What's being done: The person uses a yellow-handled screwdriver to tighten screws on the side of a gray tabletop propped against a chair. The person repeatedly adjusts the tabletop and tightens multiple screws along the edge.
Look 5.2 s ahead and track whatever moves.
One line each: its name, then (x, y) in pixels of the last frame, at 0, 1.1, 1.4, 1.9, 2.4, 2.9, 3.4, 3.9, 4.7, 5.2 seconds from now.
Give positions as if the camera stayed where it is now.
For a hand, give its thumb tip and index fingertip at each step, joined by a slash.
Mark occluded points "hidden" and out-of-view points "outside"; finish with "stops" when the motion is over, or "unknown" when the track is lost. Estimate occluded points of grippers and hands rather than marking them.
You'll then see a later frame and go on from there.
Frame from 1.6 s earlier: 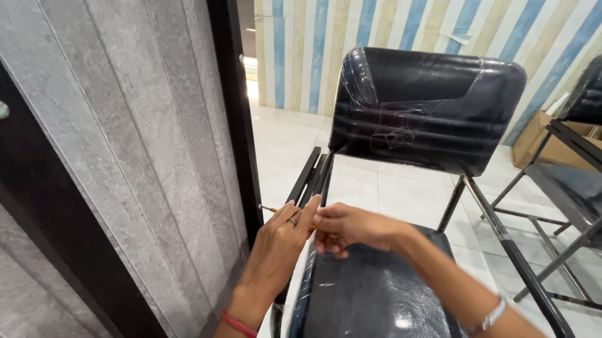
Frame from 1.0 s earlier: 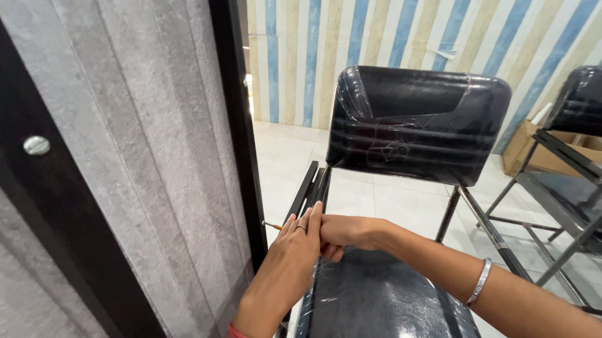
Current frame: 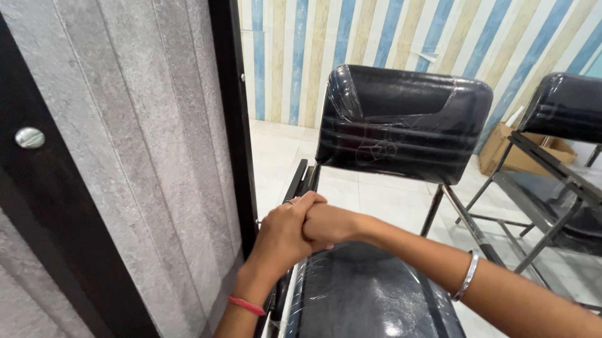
left hand: (333, 247)/(324, 205) (315, 219)/(308, 199) (313, 219)/(309, 201) (307, 216)/(301, 194) (298, 231)/(300, 201) (296, 232)/(301, 205) (294, 233)/(298, 210) (302, 240)/(301, 200) (294, 232)/(298, 203) (289, 232)/(296, 198)
right hand: (315, 243)/(323, 243) (304, 232)/(312, 231) (307, 227)/(316, 224) (299, 226)/(306, 222) (307, 228)/(299, 220) (302, 230)/(315, 240) (301, 229)/(312, 245) (306, 237)/(307, 243) (310, 241)/(316, 240) (314, 233)/(314, 224)

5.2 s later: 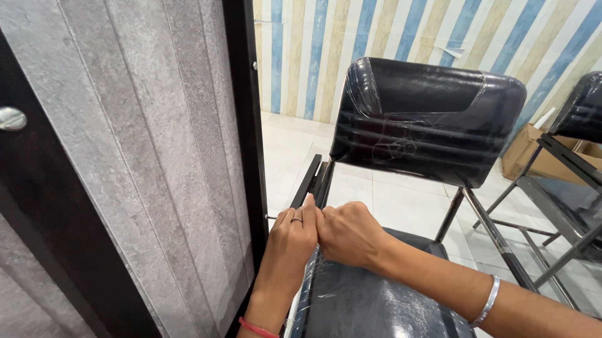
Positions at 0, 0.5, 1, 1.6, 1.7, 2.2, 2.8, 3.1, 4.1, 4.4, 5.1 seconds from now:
yellow-handled screwdriver: (313, 225) (308, 227) (295, 220) (298, 217) (298, 219) (291, 222) (289, 223) (289, 217) (317, 237) (306, 231) outside
left hand: (300, 229)/(309, 195) (292, 228)/(297, 193) (263, 253)/(255, 219) (260, 256)/(264, 232) (258, 258)/(264, 235) (258, 264)/(264, 232) (257, 265)/(265, 233) (255, 266)/(264, 237) (258, 273)/(262, 242) (203, 273)/(192, 232) unknown
right hand: (326, 231)/(326, 221) (312, 230)/(312, 208) (295, 224)/(297, 219) (289, 218)/(296, 214) (286, 218)/(296, 218) (280, 217)/(293, 230) (278, 220)/(296, 236) (276, 216)/(300, 220) (311, 235)/(316, 263) (294, 232)/(306, 234) outside

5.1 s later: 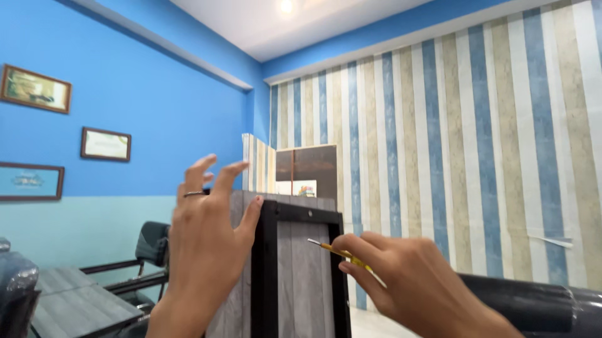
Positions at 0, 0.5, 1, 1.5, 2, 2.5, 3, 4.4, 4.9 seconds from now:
yellow-handled screwdriver: (346, 254) (353, 193) (359, 194) (355, 196) (349, 195) (349, 195) (349, 201) (383, 316) outside
gray tabletop with black frame: (268, 282) (273, 254) (281, 252) (275, 251) (276, 249) (275, 253) (275, 253) (270, 300) (269, 302)
left hand: (257, 199)/(241, 167) (279, 196)/(261, 185) (299, 191)/(299, 194) (303, 196)/(306, 196) (302, 193)/(303, 196) (302, 192)/(303, 195) (303, 193)/(303, 193) (305, 189)/(308, 182) (306, 189)/(309, 180)
right hand: (343, 272)/(338, 254) (346, 203)/(341, 195) (349, 203)/(345, 197) (349, 200)/(343, 198) (346, 199)/(342, 200) (345, 199)/(343, 198) (344, 202)/(341, 201) (389, 317)/(370, 297) outside

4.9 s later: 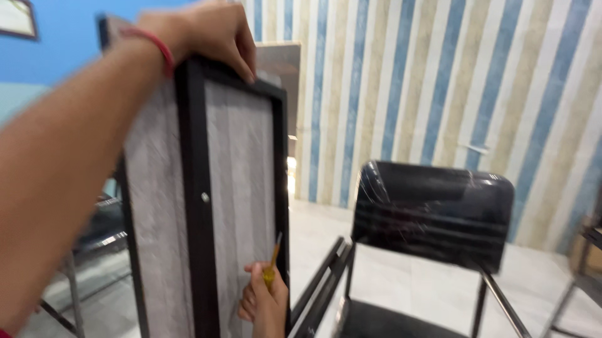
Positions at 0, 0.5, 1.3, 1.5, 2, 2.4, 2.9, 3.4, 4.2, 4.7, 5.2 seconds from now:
yellow-handled screwdriver: (272, 264) (276, 321) (266, 334) (272, 336) outside outside outside outside outside outside outside
gray tabletop with black frame: (212, 202) (206, 201) (209, 210) (211, 217) (209, 250) (215, 257) (217, 263) (221, 270) stops
left hand: (246, 82)/(250, 72) (254, 329)/(251, 322) outside outside outside/(130, 314) outside outside outside outside stops
right hand: (259, 268)/(249, 276) (263, 306)/(252, 319) (256, 329)/outside (261, 335)/outside outside outside outside outside outside outside outside

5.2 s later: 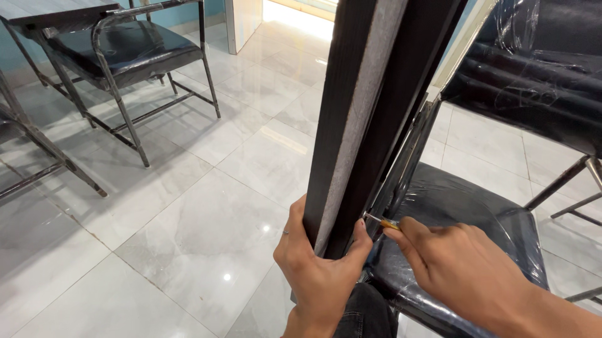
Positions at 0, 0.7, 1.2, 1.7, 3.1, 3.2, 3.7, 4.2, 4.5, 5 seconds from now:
yellow-handled screwdriver: (406, 230) (418, 232) (424, 240) (412, 232) (435, 249) (425, 248) (408, 230) (407, 230) (404, 226) (425, 233)
gray tabletop with black frame: (374, 84) (383, 82) (373, 84) (376, 86) (377, 61) (373, 58) (385, 64) (376, 68) (373, 72) (369, 78)
left hand: (362, 223)/(322, 191) (365, 222)/(323, 189) (361, 216)/(322, 187) (358, 219)/(323, 186) (370, 207)/(370, 200) (367, 207)/(369, 200) (371, 215)/(316, 186) (371, 208)/(334, 187) (367, 205)/(332, 190) (366, 205)/(332, 188)
right hand: (390, 238)/(415, 254) (404, 234)/(407, 228) (416, 224)/(382, 231) (398, 219)/(432, 246) (426, 234)/(455, 271) (419, 233)/(448, 272) (401, 214)/(417, 255) (400, 212)/(421, 251) (399, 210)/(424, 245) (411, 214)/(401, 247)

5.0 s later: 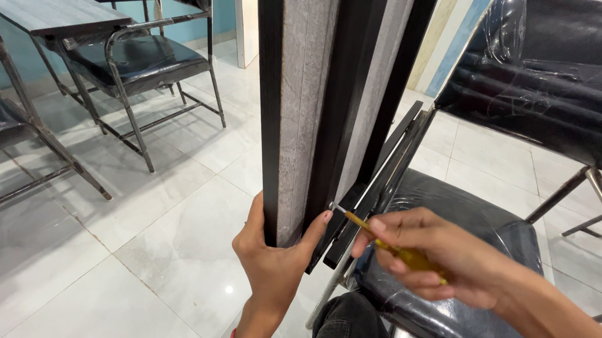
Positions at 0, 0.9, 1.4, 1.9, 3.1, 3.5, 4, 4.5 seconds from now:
yellow-handled screwdriver: (388, 241) (373, 234) (379, 227) (381, 224) (387, 238) (393, 242) (391, 237) (389, 236)
gray tabletop with black frame: (329, 89) (336, 82) (343, 78) (344, 80) (336, 91) (339, 90) (332, 91) (333, 94)
left hand: (327, 211)/(294, 195) (332, 215)/(296, 193) (335, 212)/(295, 189) (335, 213)/(295, 187) (327, 220)/(287, 182) (326, 225)/(310, 201) (324, 225)/(310, 211) (325, 225)/(311, 210)
right hand: (374, 222)/(365, 255) (357, 226)/(381, 266) (364, 229)/(384, 244) (366, 231)/(392, 237) (381, 242)/(383, 234) (393, 257)/(385, 219) (392, 245)/(362, 221) (390, 246)/(363, 221)

